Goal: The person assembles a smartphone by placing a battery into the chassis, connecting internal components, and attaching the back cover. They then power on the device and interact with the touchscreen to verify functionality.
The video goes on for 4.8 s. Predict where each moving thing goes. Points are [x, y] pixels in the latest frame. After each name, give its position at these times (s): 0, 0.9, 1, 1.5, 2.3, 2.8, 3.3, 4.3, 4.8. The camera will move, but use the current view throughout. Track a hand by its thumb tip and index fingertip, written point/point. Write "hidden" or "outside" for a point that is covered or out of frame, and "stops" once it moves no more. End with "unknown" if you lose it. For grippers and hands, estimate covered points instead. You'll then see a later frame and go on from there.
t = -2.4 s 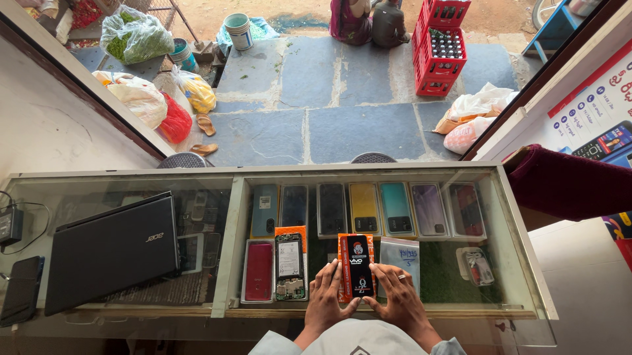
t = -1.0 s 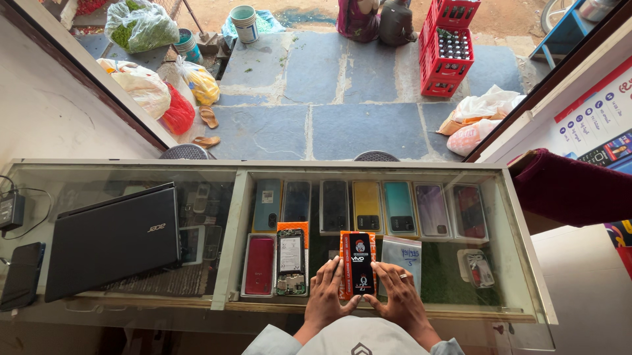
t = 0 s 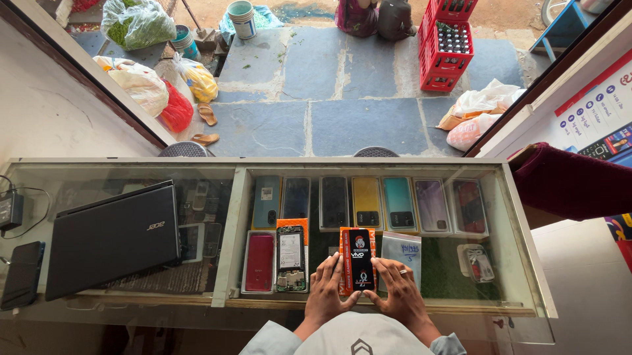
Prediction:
right hand: [359, 292]/[372, 254] [360, 293]/[373, 255] [361, 293]/[373, 255] [363, 291]/[374, 255] [367, 298]/[377, 262] [366, 305]/[370, 271] [372, 288]/[385, 258] [365, 296]/[379, 261] [366, 296]/[380, 260]

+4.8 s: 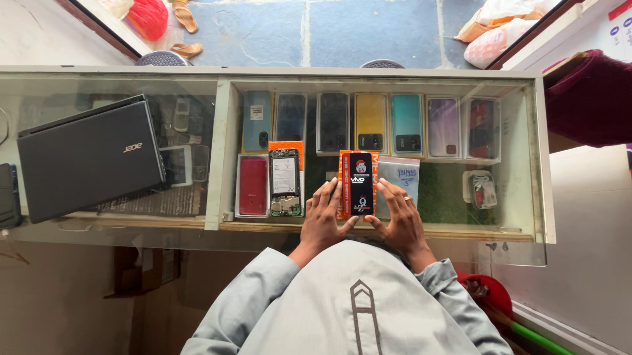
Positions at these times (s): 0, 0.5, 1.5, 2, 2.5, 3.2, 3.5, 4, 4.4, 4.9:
right hand: [363, 217]/[380, 183] [364, 217]/[381, 185] [363, 212]/[380, 180] [365, 205]/[381, 178] stops

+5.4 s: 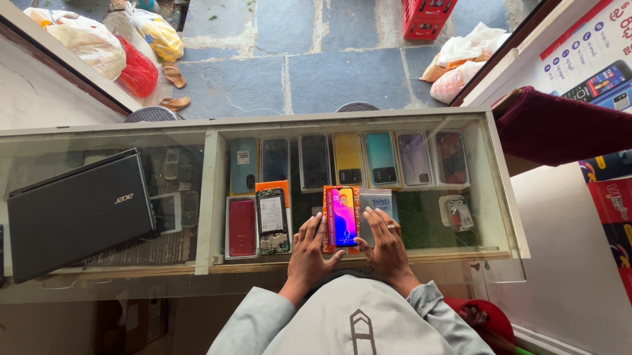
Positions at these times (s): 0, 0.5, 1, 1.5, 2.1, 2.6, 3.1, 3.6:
right hand: [353, 238]/[365, 211] [356, 238]/[366, 214] [356, 241]/[364, 219] [350, 254]/[352, 234] [345, 243]/[355, 209] [354, 243]/[362, 219] [359, 241]/[363, 225] [364, 237]/[364, 226]

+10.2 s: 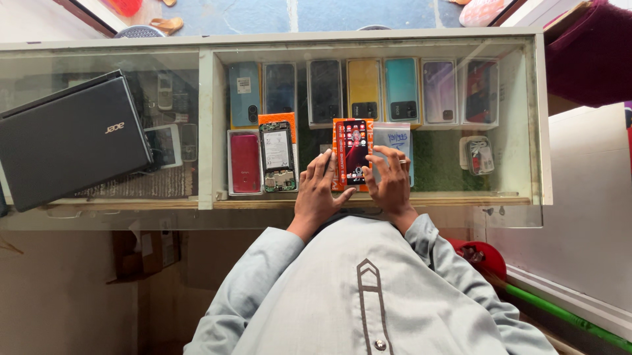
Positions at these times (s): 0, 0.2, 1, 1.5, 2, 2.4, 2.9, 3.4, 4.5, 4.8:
right hand: [363, 166]/[368, 155] [359, 169]/[364, 157] [359, 184]/[350, 174] [375, 166]/[368, 156] [371, 166]/[368, 153] [373, 173]/[366, 167] [365, 183]/[357, 175] [376, 168]/[368, 157] stops

